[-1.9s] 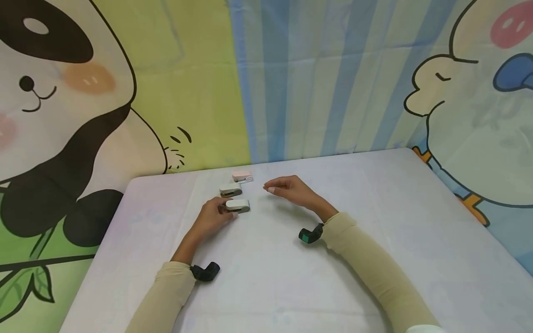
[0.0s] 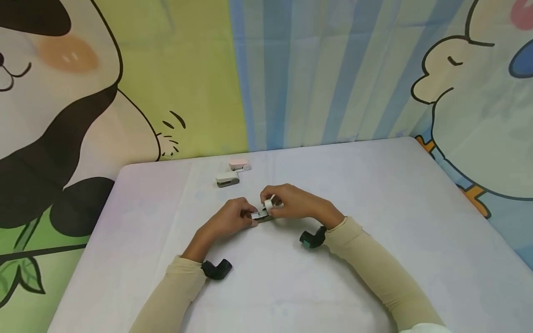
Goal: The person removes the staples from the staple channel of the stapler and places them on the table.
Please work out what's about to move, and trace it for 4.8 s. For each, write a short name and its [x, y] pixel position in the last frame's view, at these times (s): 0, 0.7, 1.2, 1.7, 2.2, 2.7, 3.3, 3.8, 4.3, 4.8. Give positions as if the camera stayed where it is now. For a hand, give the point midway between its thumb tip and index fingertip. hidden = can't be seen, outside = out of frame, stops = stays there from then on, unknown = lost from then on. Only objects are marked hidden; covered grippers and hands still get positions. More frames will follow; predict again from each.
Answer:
small strip of silver staples: hidden hidden hidden hidden hidden hidden [259, 212] [266, 189] [277, 169] [274, 162]
right hand: [264, 209] [271, 212] [252, 218] [260, 221] [262, 221] [260, 220] [261, 212] [268, 189] [278, 170] [275, 161]

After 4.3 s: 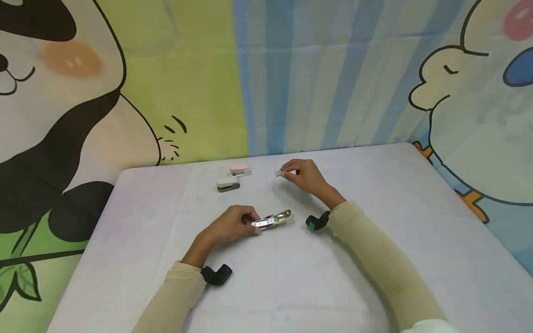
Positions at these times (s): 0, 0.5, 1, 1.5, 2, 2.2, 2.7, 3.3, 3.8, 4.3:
white and gray mini stapler: [272, 220] [269, 219] [270, 218] [270, 219] [270, 218] [270, 217] [271, 216] [289, 193] [310, 168] [312, 164]
left hand: [258, 229] [257, 229] [257, 228] [257, 228] [258, 228] [257, 228] [257, 228] [277, 202] [300, 176] [301, 169]
right hand: [278, 174] [275, 165] [275, 167] [282, 169] [276, 178] [276, 191] [285, 213] [302, 185] [322, 161] [324, 159]

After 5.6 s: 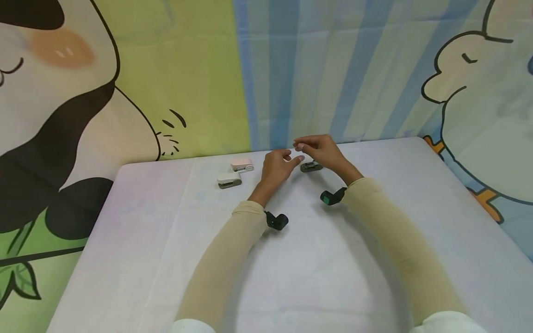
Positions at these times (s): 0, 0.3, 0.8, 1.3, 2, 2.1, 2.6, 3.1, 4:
white and gray mini stapler: [229, 180] [229, 180] [229, 180] [231, 181] [233, 181] [237, 182] [248, 194] [255, 198] [260, 201]
left hand: [295, 154] [281, 157] [261, 157] [237, 166] [229, 184] [232, 186] [243, 201] [250, 206] [256, 209]
right hand: [295, 144] [281, 151] [260, 163] [240, 174] [234, 184] [237, 185] [248, 195] [255, 199] [262, 206]

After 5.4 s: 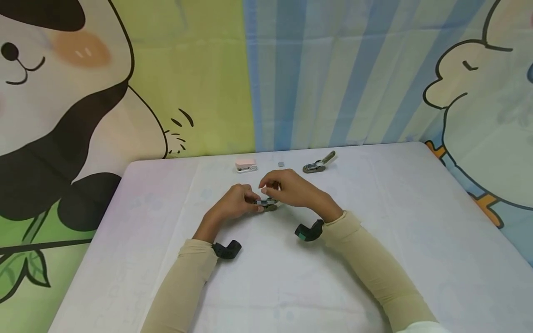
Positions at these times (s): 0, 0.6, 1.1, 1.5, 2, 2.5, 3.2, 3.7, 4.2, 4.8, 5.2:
small strip of silver staples: hidden hidden hidden hidden hidden [263, 197] [277, 173] [279, 171] stops
right hand: [260, 190] [260, 205] [258, 207] [258, 206] [260, 202] [260, 195] [276, 173] [280, 170] [281, 174] [282, 171] [283, 182]

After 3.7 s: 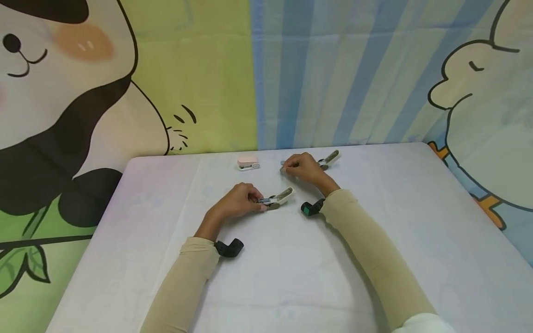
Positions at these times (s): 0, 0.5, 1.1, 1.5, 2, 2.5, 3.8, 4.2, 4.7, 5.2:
white and gray mini stapler: [275, 199] [275, 199] [275, 199] [276, 199] [279, 199] [287, 199] [326, 179] stops
left hand: [262, 205] [262, 205] [262, 206] [262, 205] [265, 206] [275, 206] [315, 184] [316, 184] [317, 183] [306, 176]
right hand: [283, 169] [283, 173] [285, 170] [286, 181] [289, 192] [298, 191] [338, 169] [340, 171] [342, 169] [324, 152]

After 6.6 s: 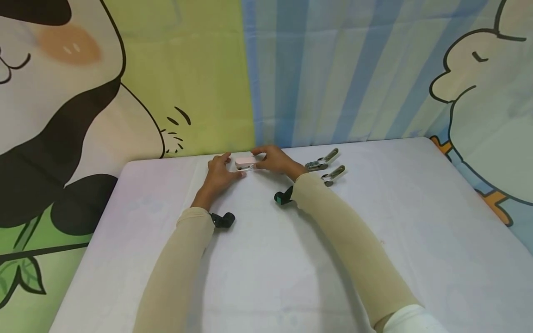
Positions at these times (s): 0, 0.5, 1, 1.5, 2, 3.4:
pink mini stapler: [245, 163] [246, 166] [248, 173] [252, 185] [269, 206] [275, 208]
left hand: [234, 162] [241, 168] [241, 177] [246, 191] [263, 211] [263, 214]
right hand: [250, 159] [246, 166] [249, 173] [253, 188] [270, 210] [281, 209]

